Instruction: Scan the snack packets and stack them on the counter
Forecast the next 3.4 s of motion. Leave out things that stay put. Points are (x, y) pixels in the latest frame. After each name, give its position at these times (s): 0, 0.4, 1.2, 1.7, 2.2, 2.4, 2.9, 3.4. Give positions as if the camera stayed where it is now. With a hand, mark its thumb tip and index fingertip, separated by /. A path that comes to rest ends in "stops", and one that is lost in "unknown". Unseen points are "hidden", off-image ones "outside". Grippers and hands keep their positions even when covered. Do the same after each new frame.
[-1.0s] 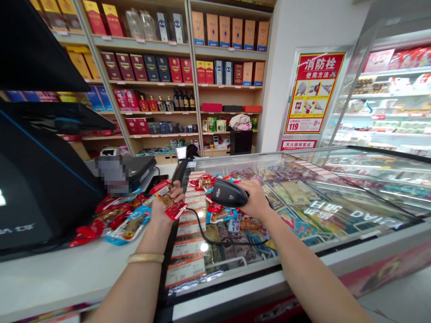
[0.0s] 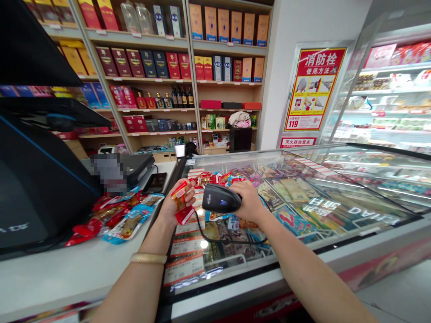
black barcode scanner: (222, 199) (226, 192) (234, 182) (236, 179) (233, 181) (233, 181) (232, 183) (224, 192)
red snack packet: hidden hidden hidden hidden (202, 182) (199, 187) (195, 189) (180, 180)
left hand: (188, 184)/(187, 184) (185, 188)/(180, 187) (135, 187)/(103, 178) (202, 190)/(205, 178) (204, 191)/(204, 184) (201, 191)/(202, 191) (193, 184)/(194, 182) (182, 177)/(188, 178)
right hand: (222, 207)/(225, 200) (231, 200)/(228, 193) (235, 191)/(238, 187) (236, 187)/(240, 184) (233, 190)/(237, 184) (233, 190)/(237, 184) (234, 192)/(235, 185) (230, 199)/(227, 191)

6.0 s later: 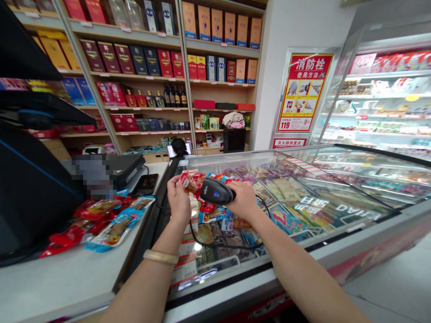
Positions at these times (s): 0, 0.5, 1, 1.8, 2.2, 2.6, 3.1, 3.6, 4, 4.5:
black barcode scanner: (217, 191) (220, 189) (224, 182) (229, 180) (228, 182) (228, 182) (219, 191) (220, 192) (222, 190) (223, 189)
red snack packet: hidden hidden hidden hidden (197, 188) (189, 180) (182, 182) (183, 182) (178, 179) (84, 206)
right hand: (223, 200)/(221, 194) (221, 198)/(224, 191) (227, 192)/(228, 186) (229, 189)/(233, 186) (229, 191)/(231, 185) (230, 190)/(232, 185) (225, 199)/(223, 192) (225, 198)/(223, 193) (223, 198)/(224, 190) (224, 197)/(225, 189)

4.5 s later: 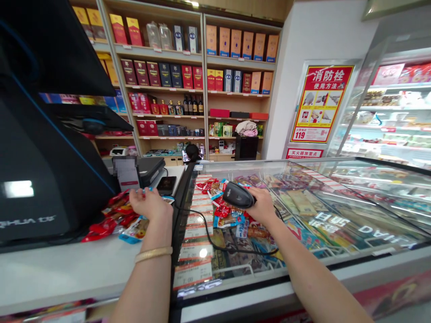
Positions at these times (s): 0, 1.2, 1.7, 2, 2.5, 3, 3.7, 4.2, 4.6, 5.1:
black barcode scanner: (238, 196) (245, 187) (245, 187) (241, 192) (231, 205) (230, 206) (233, 204) (234, 201) (241, 190) (243, 189)
red snack packet: hidden (223, 197) (204, 193) (186, 192) (192, 195) (196, 195) (182, 180) hidden hidden hidden
right hand: (239, 203)/(240, 196) (249, 195)/(250, 191) (247, 195)/(249, 190) (243, 200)/(244, 195) (235, 211)/(232, 203) (235, 213)/(231, 203) (236, 208)/(235, 203) (238, 207)/(237, 202) (243, 199)/(244, 193) (241, 196)/(247, 191)

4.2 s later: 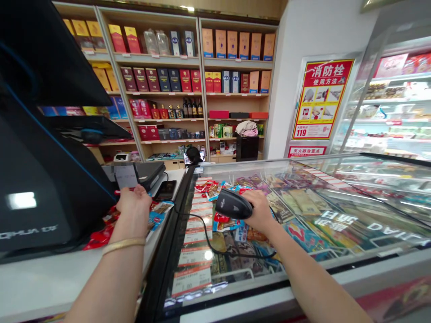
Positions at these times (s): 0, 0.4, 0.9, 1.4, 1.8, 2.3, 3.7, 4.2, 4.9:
black barcode scanner: (233, 205) (240, 193) (242, 191) (242, 192) (240, 193) (237, 197) (235, 199) (237, 197) (238, 194)
red snack packet: hidden (226, 215) (224, 208) (216, 205) (208, 202) (209, 192) (175, 188) (172, 189) (168, 191)
right hand: (237, 210)/(235, 205) (242, 201)/(243, 196) (240, 199)/(246, 193) (240, 200)/(246, 194) (242, 202)/(244, 197) (242, 204)/(240, 197) (238, 207)/(238, 199) (238, 206)/(239, 198) (243, 203)/(242, 197)

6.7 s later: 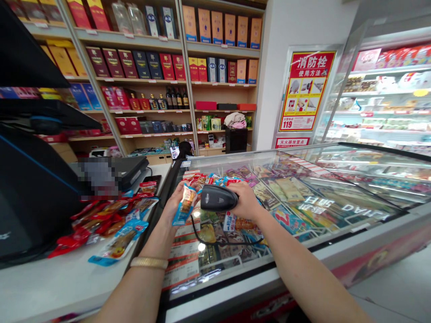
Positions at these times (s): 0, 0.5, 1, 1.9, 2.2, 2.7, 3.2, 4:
black barcode scanner: (218, 197) (219, 194) (220, 192) (231, 179) (231, 179) (231, 180) (227, 186) (218, 197)
blue snack packet: (187, 205) (163, 197) (146, 208) (138, 213) stops
red snack packet: hidden hidden hidden (222, 202) (222, 202) (214, 201) (180, 186) (185, 194)
left hand: (191, 186)/(186, 186) (168, 180)/(166, 181) (155, 213)/(151, 206) (181, 197)/(180, 187) (220, 208)/(221, 195) (209, 197)/(215, 196) (183, 186)/(183, 184) (194, 185)/(190, 193)
right hand: (224, 205)/(221, 199) (224, 202)/(225, 198) (222, 201)/(223, 191) (231, 188)/(234, 182) (234, 188)/(235, 181) (233, 189)/(235, 185) (226, 195)/(231, 190) (224, 204)/(221, 199)

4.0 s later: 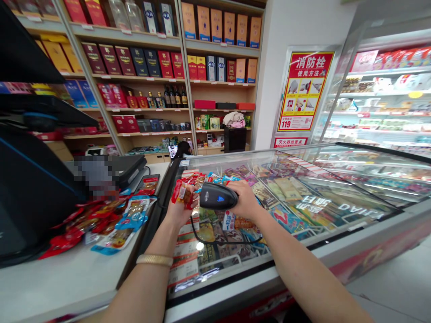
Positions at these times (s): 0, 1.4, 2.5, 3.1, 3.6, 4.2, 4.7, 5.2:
black barcode scanner: (218, 196) (227, 185) (231, 179) (220, 200) (219, 203) (222, 196) (224, 192) (227, 188)
clear snack packet with white label: (239, 222) (239, 222) (220, 211) (192, 213) (191, 213) (185, 187) (134, 185) (110, 208)
left hand: (193, 185)/(189, 192) (148, 188)/(149, 182) (209, 194)/(204, 196) (195, 190)/(194, 190) (193, 190)/(191, 190) (176, 187)/(172, 186) (144, 188)/(131, 184) (156, 187)/(138, 180)
right hand: (223, 203)/(220, 198) (226, 194)/(230, 189) (233, 188)/(235, 184) (227, 206)/(225, 200) (226, 208)/(225, 203) (226, 203)/(225, 197) (225, 201)/(224, 192) (228, 195)/(231, 191)

